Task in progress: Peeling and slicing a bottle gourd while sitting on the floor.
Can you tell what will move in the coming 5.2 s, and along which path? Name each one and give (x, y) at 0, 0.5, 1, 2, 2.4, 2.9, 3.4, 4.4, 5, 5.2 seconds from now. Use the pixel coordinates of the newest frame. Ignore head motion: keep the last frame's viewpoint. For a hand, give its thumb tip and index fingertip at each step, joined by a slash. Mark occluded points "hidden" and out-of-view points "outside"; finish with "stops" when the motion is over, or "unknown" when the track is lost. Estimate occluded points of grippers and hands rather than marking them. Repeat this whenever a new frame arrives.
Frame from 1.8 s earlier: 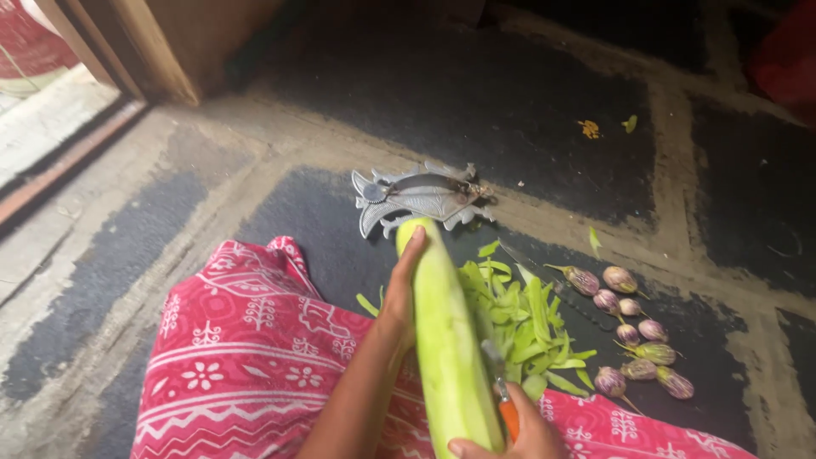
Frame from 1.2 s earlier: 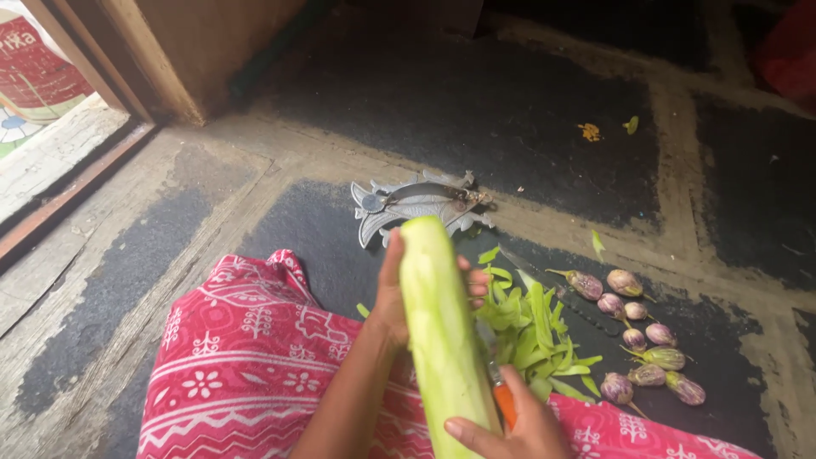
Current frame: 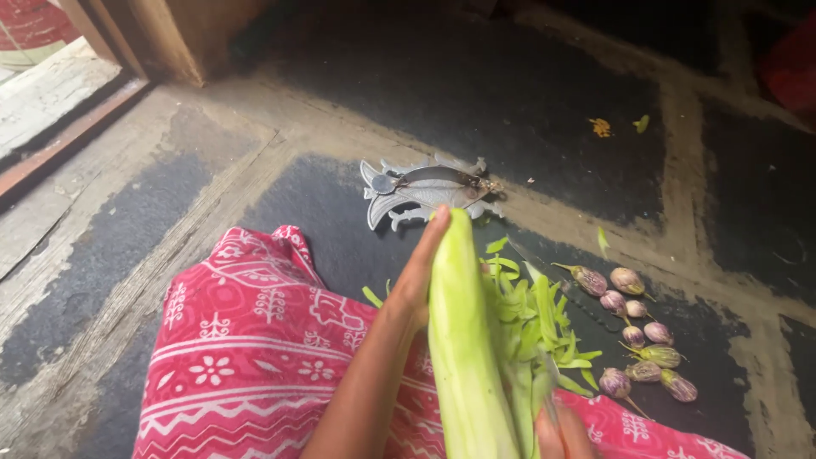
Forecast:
pale green bottle gourd: (464, 344) (450, 349) (454, 348) (452, 350) (452, 352) (450, 348) (447, 345) (451, 348) stops
orange-handled peeler: (548, 398) (478, 285) (487, 329) (503, 409) (490, 338) (512, 330) (529, 446) (524, 323) (534, 352) (507, 384)
left hand: (440, 211)/(472, 234) (447, 202)/(453, 227) (444, 209)/(451, 230) (431, 206)/(440, 228) (429, 206)/(447, 227) (411, 202)/(446, 219) (408, 206)/(440, 224) (421, 214)/(466, 210) (431, 209)/(456, 222) (431, 210)/(450, 226)
right hand: (512, 361)/(520, 339) (476, 305)/(488, 299) unknown

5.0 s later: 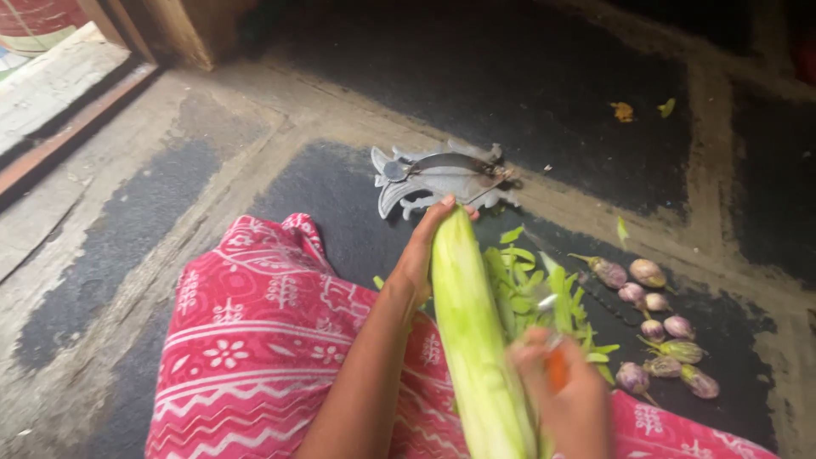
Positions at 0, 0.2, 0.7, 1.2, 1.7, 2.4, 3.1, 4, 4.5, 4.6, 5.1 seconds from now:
pale green bottle gourd: (474, 334) (471, 333) (469, 334) (472, 338) (468, 338) (497, 329) (445, 281) (466, 315) (450, 313) stops
orange-handled peeler: (552, 342) (525, 374) (511, 359) (642, 363) (541, 340) (618, 344) (620, 358) stops
black-handled knife: (579, 275) (579, 275) (579, 275) (579, 275) (579, 275) (579, 275) (584, 267) (540, 340) (493, 358) (491, 366) (487, 372)
left hand: (448, 198)/(473, 211) (448, 199)/(466, 215) (446, 198)/(467, 216) (440, 196)/(463, 215) (421, 198)/(460, 210) (503, 271)/(497, 269) (390, 201)/(426, 200) (436, 220)/(474, 232) (451, 235)/(477, 250) (449, 235)/(476, 250) (445, 235)/(471, 249)
right hand: (521, 354)/(532, 339) (497, 386)/(513, 377) (483, 381)/(507, 369) (601, 374)/(611, 368) (515, 356)/(516, 353) (626, 349)/(639, 334) (591, 298)/(606, 288) (505, 421)/(518, 357) (454, 424)/(473, 363) (454, 421)/(477, 361) (452, 412)/(490, 411)

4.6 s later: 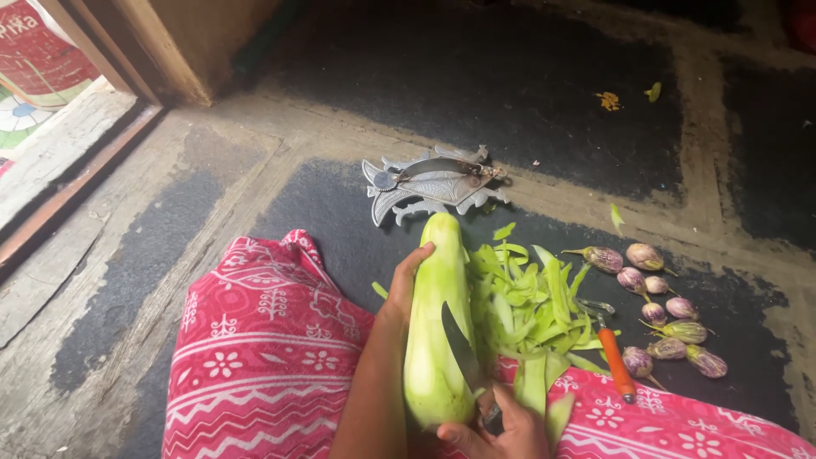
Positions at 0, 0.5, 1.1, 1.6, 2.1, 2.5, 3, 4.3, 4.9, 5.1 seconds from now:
pale green bottle gourd: (436, 324) (434, 321) (438, 313) (440, 312) (441, 316) (446, 320) (451, 321) (456, 322) (470, 325) (489, 308)
black-handled knife: (471, 368) (464, 374) (453, 380) (449, 387) (436, 402) (435, 409) (546, 371) (463, 402) (490, 402) (537, 362)
left hand: (430, 245)/(458, 257) (427, 245)/(454, 256) (424, 246)/(450, 255) (427, 247)/(449, 254) (435, 253)/(458, 263) (434, 251)/(458, 262) (452, 255)/(449, 260) (465, 270)/(443, 260) (469, 262)/(442, 252) (461, 247)/(466, 247)
right hand: (445, 427)/(466, 366) (440, 418)/(479, 414) (440, 419)/(475, 419) (445, 418)/(478, 408) (444, 430)/(476, 428) (452, 433)/(485, 417) (575, 356)/(543, 391) (464, 438)/(490, 410) (494, 432)/(505, 439) (544, 376)/(537, 424)

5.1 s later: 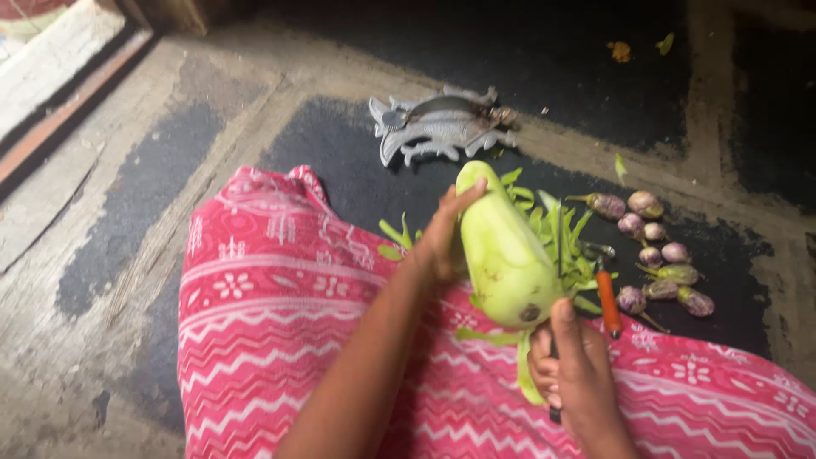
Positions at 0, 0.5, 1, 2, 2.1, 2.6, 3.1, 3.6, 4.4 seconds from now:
pale green bottle gourd: (505, 247) (494, 238) (492, 238) (504, 234) (500, 232) (493, 234) (498, 234) (495, 230) (489, 235)
black-handled knife: (560, 293) (535, 262) (526, 260) (559, 272) (556, 269) (542, 265) (617, 253) (551, 248) (528, 248)
left hand: (484, 181)/(485, 186) (488, 192)/(499, 197) (494, 196)/(507, 199) (478, 185)/(507, 188) (483, 186)/(501, 187) (490, 190)/(503, 193) (490, 188)/(493, 192) (482, 185)/(505, 197) (488, 194)/(493, 196)
right hand: (560, 311)/(548, 357) (503, 297)/(526, 294) (500, 310)/(551, 323) (558, 295)/(539, 330) (551, 298)/(530, 335) (525, 292)/(549, 293) (572, 302)/(629, 292) (520, 297)/(538, 295) (497, 285)/(524, 302)

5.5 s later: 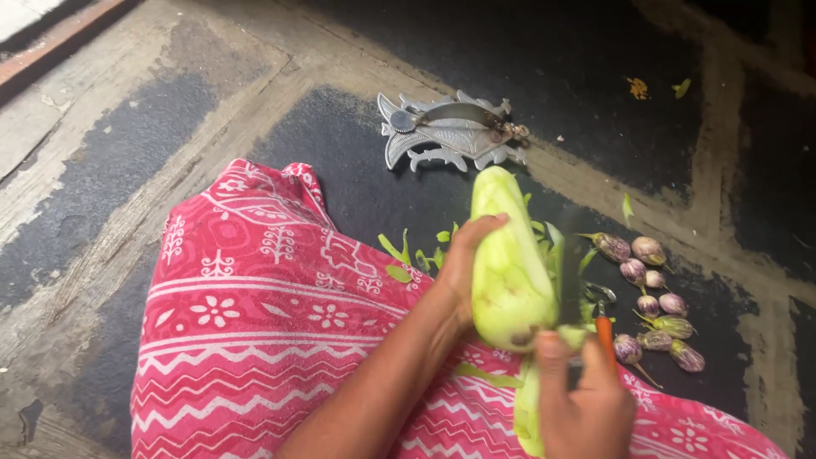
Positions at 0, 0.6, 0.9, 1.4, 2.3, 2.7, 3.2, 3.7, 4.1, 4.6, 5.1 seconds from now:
pale green bottle gourd: (510, 261) (508, 266) (502, 274) (501, 276) (508, 269) (513, 268) (509, 285) (491, 283) (490, 284) (510, 279) (531, 260)
black-handled knife: (570, 303) (559, 298) (544, 299) (532, 305) (624, 331) (603, 300) (552, 304) (510, 319) (483, 332) (531, 317) (543, 288)
left hand: (501, 218)/(514, 223) (499, 223)/(517, 230) (509, 232)/(528, 242) (505, 238)/(513, 231) (499, 224)/(528, 242) (492, 226)/(520, 232) (530, 266)/(475, 233) (516, 257)/(481, 242) (505, 264)/(491, 271) (499, 253)/(515, 268) (517, 254)/(541, 267)
right hand: (542, 335)/(560, 323) (512, 332)/(528, 341) (511, 337)/(522, 325) (520, 344)/(527, 329) (667, 341)/(612, 356) (604, 327)/(588, 306) (520, 357)/(535, 329) (472, 377)/(499, 357) (451, 375)/(478, 347) (508, 363)/(506, 358) (510, 323)/(521, 328)

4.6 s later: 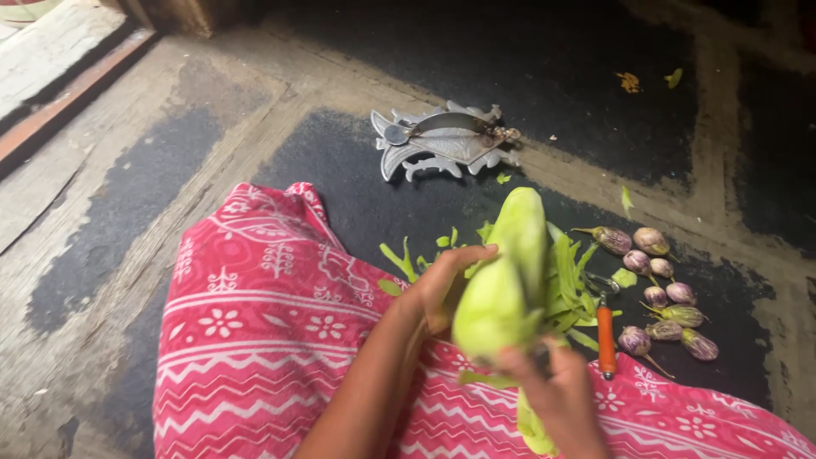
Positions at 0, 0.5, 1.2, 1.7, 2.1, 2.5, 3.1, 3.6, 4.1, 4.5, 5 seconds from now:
pale green bottle gourd: (505, 275) (523, 256) (530, 256) (530, 257) (523, 252) (523, 258) (526, 253) stops
black-handled knife: (530, 312) (537, 282) (528, 292) (515, 299) (575, 313) (547, 281) (551, 281) (526, 297) (517, 295) (537, 295) (527, 298)
left hand: (491, 251)/(510, 265) (508, 250)/(534, 262) (510, 256)/(527, 256) (514, 256)/(541, 270) (498, 242)/(533, 259) (498, 250)/(524, 261) (506, 256)/(510, 256) (503, 256)/(519, 258) (496, 253)/(511, 258) (504, 238)/(538, 256) (507, 255)/(535, 274)
right hand: (509, 359)/(510, 355) (505, 318)/(519, 323) (516, 321)/(515, 339) (524, 332)/(551, 344) (622, 305)/(565, 338) (490, 337)/(533, 307) (506, 338)/(546, 329) (500, 332)/(514, 339) (511, 320)/(527, 330) (529, 322)/(536, 345) (496, 327)/(522, 327)

